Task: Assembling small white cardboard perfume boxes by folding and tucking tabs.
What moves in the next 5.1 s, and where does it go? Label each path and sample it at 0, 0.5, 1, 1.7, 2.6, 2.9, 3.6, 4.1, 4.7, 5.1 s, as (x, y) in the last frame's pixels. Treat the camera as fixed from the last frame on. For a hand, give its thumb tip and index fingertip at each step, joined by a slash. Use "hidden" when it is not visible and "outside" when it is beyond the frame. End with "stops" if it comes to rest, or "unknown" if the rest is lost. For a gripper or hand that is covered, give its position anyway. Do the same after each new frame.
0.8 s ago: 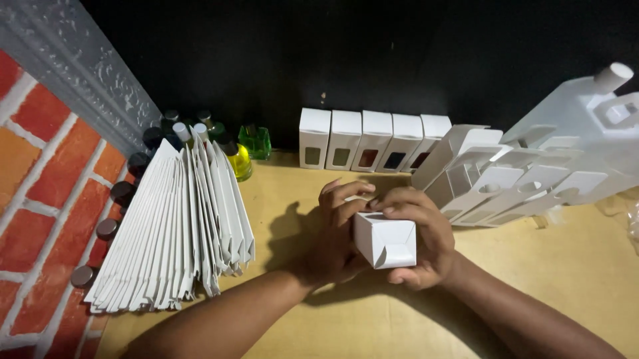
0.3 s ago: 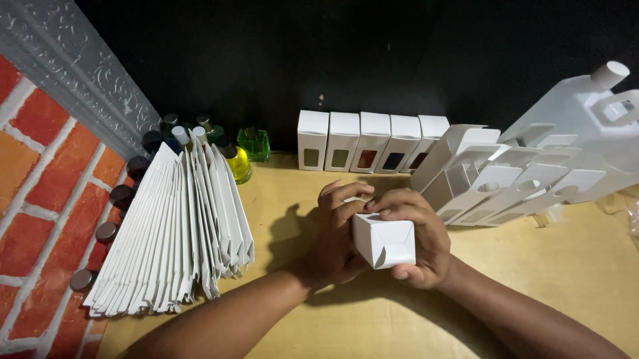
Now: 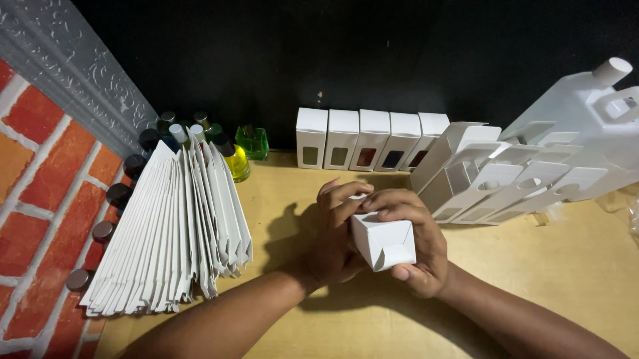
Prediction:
small white cardboard perfume box: (383, 240) (382, 241) (382, 241) (378, 237) (390, 250) (386, 248) (386, 246) (394, 238) (390, 226) (388, 245)
left hand: (376, 247)/(368, 200) (375, 248)/(367, 203) (376, 249)/(368, 204) (370, 241)/(369, 188) (382, 249)/(387, 209) (381, 247)/(395, 210) (384, 239)/(396, 214) (358, 251)/(379, 188) (375, 248)/(381, 214) (368, 263)/(383, 233)
right hand: (398, 267)/(383, 220) (397, 262)/(383, 221) (397, 257)/(382, 223) (405, 279)/(393, 203) (406, 288)/(407, 230) (428, 260)/(404, 213) (417, 247)/(373, 212) (397, 269)/(390, 207) (397, 263)/(404, 200) (416, 255)/(391, 209)

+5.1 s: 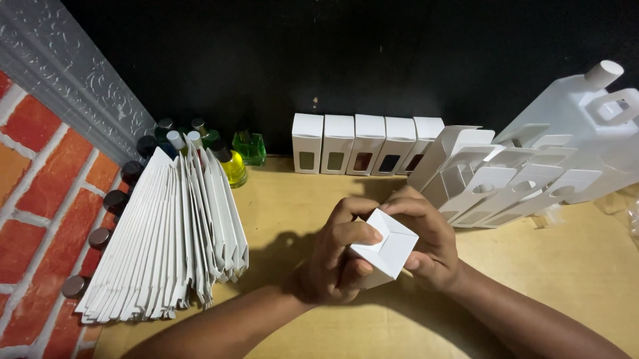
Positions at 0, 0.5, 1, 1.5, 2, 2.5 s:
small white cardboard perfume box: (381, 248) (364, 240) (369, 244) (389, 227) (384, 223) (380, 219)
left hand: (361, 266)/(376, 237) (325, 207)/(341, 188) (311, 171)/(321, 164) (364, 262)/(360, 205) (359, 245)/(365, 219) (369, 244)/(362, 220)
right hand: (411, 258)/(386, 213) (397, 234)/(402, 192) (367, 256)/(379, 229) (392, 250)/(387, 201) (382, 259)/(397, 204) (381, 246)/(412, 188)

